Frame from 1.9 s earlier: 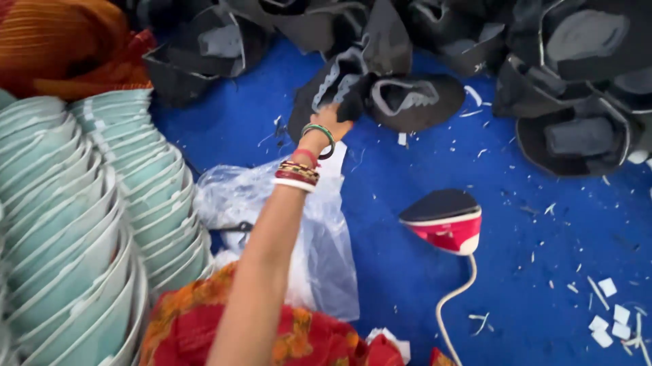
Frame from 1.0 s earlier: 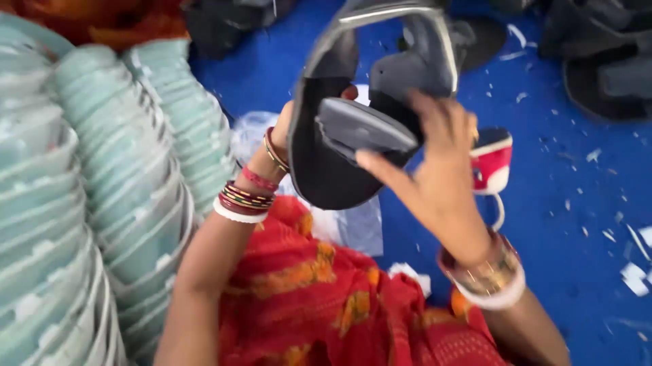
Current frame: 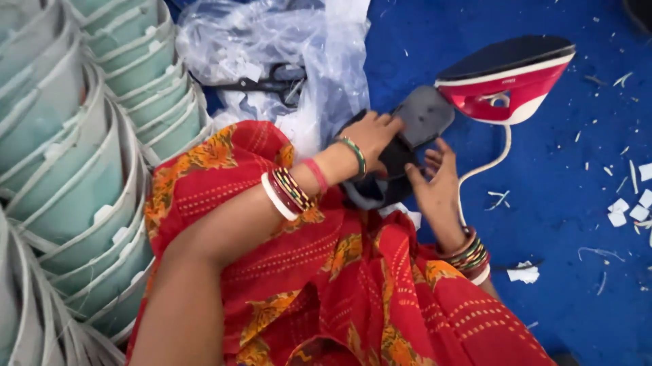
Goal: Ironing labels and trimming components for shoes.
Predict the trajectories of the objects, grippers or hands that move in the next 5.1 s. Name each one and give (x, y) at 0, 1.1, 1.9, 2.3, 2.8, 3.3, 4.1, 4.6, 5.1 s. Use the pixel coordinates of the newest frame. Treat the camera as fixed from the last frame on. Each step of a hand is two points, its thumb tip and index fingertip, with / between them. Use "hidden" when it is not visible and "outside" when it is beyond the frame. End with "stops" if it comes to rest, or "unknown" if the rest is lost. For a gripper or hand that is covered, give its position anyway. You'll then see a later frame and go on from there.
black and grey shoe upper: (395, 150) (401, 145) (398, 147) (372, 167) (373, 168) (373, 166) (366, 169) (362, 165) (364, 161)
pink and white iron: (506, 81) (506, 81) (506, 81) (506, 81) (506, 81) (506, 81) (451, 123) (437, 121) (443, 131)
left hand: (381, 170)/(400, 132) (403, 178)/(410, 149) (403, 190)/(415, 145) (412, 185)/(405, 154) (402, 186)/(412, 135) (400, 178)/(413, 130) (403, 183)/(414, 136) (406, 183)/(396, 152) (406, 178)/(400, 148)
right hand: (411, 164)/(437, 141) (351, 153)/(353, 146) (299, 128)/(298, 123) (414, 131)/(405, 124) (424, 122)/(419, 120) (452, 144)/(466, 140) (419, 123)/(453, 122) (407, 123)/(440, 122) (415, 128)/(447, 123)

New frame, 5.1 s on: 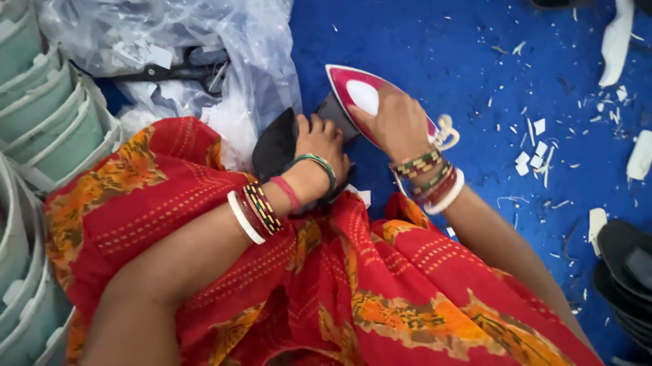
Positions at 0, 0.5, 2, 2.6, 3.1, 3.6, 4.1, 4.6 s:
black and grey shoe upper: (301, 147) (314, 153) hidden hidden hidden hidden hidden hidden
black and grey shoe upper: hidden hidden outside (354, 37) (275, 175) (308, 154) (334, 136) (321, 147)
pink and white iron: (379, 105) (366, 47) (431, 48) stops
left hand: (346, 159)/(335, 129) (350, 160)/(338, 130) outside (279, 66)/(301, 72) (349, 50)/(338, 6) (341, 162)/(336, 125) (350, 165)/(344, 132) (342, 173)/(331, 98)
right hand: (348, 106)/(378, 97) (354, 22)/(377, 26) outside/(651, 248) (333, 139)/(396, 67) (292, 187)/(287, 158) (329, 122)/(322, 112) (205, 114)/(205, 112) (370, 107)/(370, 103)

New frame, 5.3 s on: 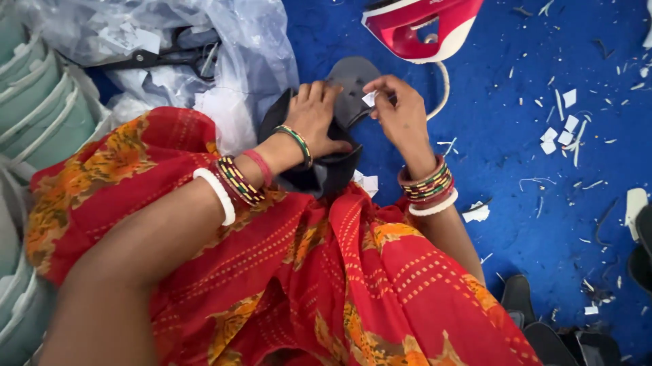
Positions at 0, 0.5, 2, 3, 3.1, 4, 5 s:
black and grey shoe upper: (321, 130) (324, 141) outside hidden hidden (271, 194) (296, 148)
black-handled scissors: (158, 58) (158, 58) (158, 58) (295, 26) (310, 23) (290, 114) (389, 144)
small white label: (370, 99) (390, 106) hidden (267, 135) hidden hidden hidden
left hand: (348, 149)/(339, 85) (321, 98)/(331, 93) outside unknown
right hand: (377, 93)/(369, 89) (399, 100)/(395, 90) (227, 92)/(216, 84) (251, 79)/(245, 54) (295, 60)/(309, 21) (272, 171)/(289, 137) (395, 173)/(406, 154)

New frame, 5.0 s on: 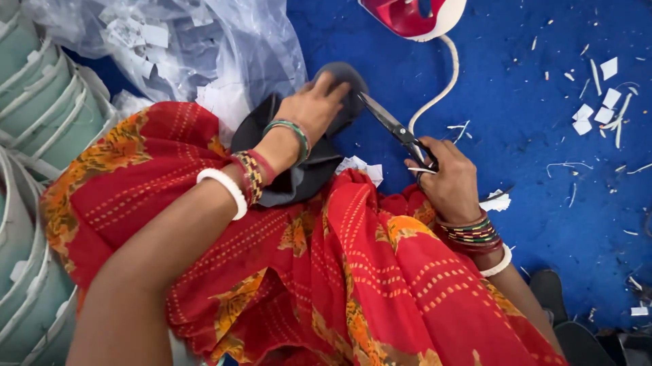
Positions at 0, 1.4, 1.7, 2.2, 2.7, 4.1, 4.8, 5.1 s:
black and grey shoe upper: (301, 137) (309, 140) (316, 138) (309, 142) (314, 142) (303, 146) stops
black-handled scissors: (399, 130) (399, 131) (387, 122) (410, 125) (394, 131) (384, 169) (369, 172) (367, 171)
left hand: (339, 107)/(345, 86) (342, 92)/(350, 85) (343, 75)/(345, 74) (340, 107)/(344, 105) (333, 92)/(340, 88) (327, 127)/(317, 120) (323, 130)/(309, 124) (320, 118)/(318, 114)
right hand: (407, 161)/(420, 140) (409, 158)/(418, 139) (392, 147)/(403, 127) (408, 155)/(426, 136) (403, 160)/(413, 138) (393, 200)/(401, 180) (378, 202)/(386, 183) (376, 200)/(381, 184)

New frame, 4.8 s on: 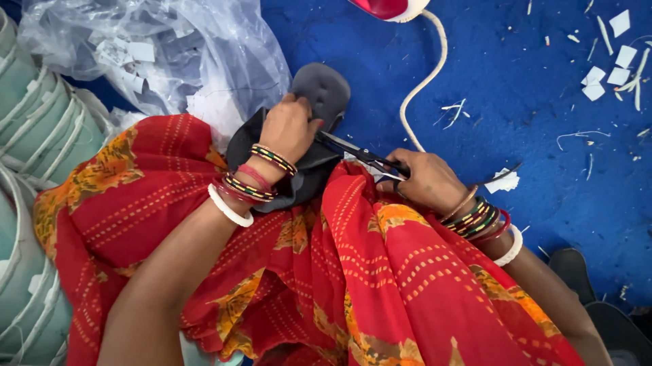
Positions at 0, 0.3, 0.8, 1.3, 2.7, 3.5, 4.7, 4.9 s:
black and grey shoe upper: (293, 140) (297, 139) (300, 140) (299, 137) (304, 133) (307, 136) (331, 118) (338, 114)
black-handled scissors: (367, 158) (365, 157) (364, 157) (363, 156) (493, 94) (497, 101) stops
left hand: (319, 118)/(305, 113) (314, 105)/(311, 102) (321, 109)/(316, 108) (324, 113)/(317, 112) (310, 177)/(324, 69) (311, 109)/(332, 75) (346, 104)/(365, 87) (374, 122)/(373, 108)
right hand: (379, 188)/(388, 167) (377, 186)/(383, 169) (378, 187)/(380, 173) (374, 187)/(378, 171) (484, 143)/(508, 108) (337, 193)/(307, 158) (210, 115)/(204, 110) (211, 107)/(211, 103)

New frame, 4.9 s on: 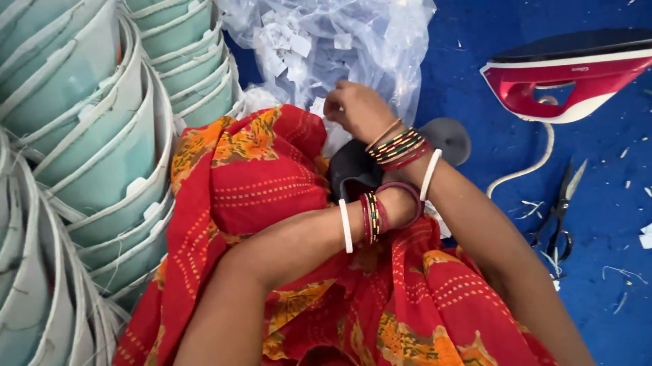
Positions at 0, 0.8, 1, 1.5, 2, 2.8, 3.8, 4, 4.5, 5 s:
black and grey shoe upper: (395, 165) (387, 167) (388, 169) (369, 168) (378, 169) (379, 168) (374, 165) (378, 165) (376, 168) (381, 160)
pink and white iron: (565, 76) (565, 76) (565, 76) (565, 76) (565, 76) (565, 76) (484, 141) (484, 131) (473, 143) (478, 149)
small white label: hidden (323, 111) (329, 115) (409, 121) (434, 157) (445, 143) (440, 144) (446, 143) hidden hidden
left hand: (424, 185)/(426, 173) (424, 180)/(425, 163) (426, 177)/(427, 157) (412, 188)/(425, 155) (415, 176)/(419, 161) (412, 181)/(441, 141) (418, 175)/(437, 140) (415, 186)/(419, 161) (416, 195)/(418, 169) (418, 185)/(420, 159)
right hand: (331, 116)/(332, 113) (326, 118)/(329, 109) (332, 119)/(335, 114) (411, 121)/(405, 113) (444, 153)/(443, 154) (449, 143)/(455, 138) (449, 138)/(487, 143) (451, 122)/(490, 129) (442, 134)/(481, 140) (447, 145)/(486, 150)

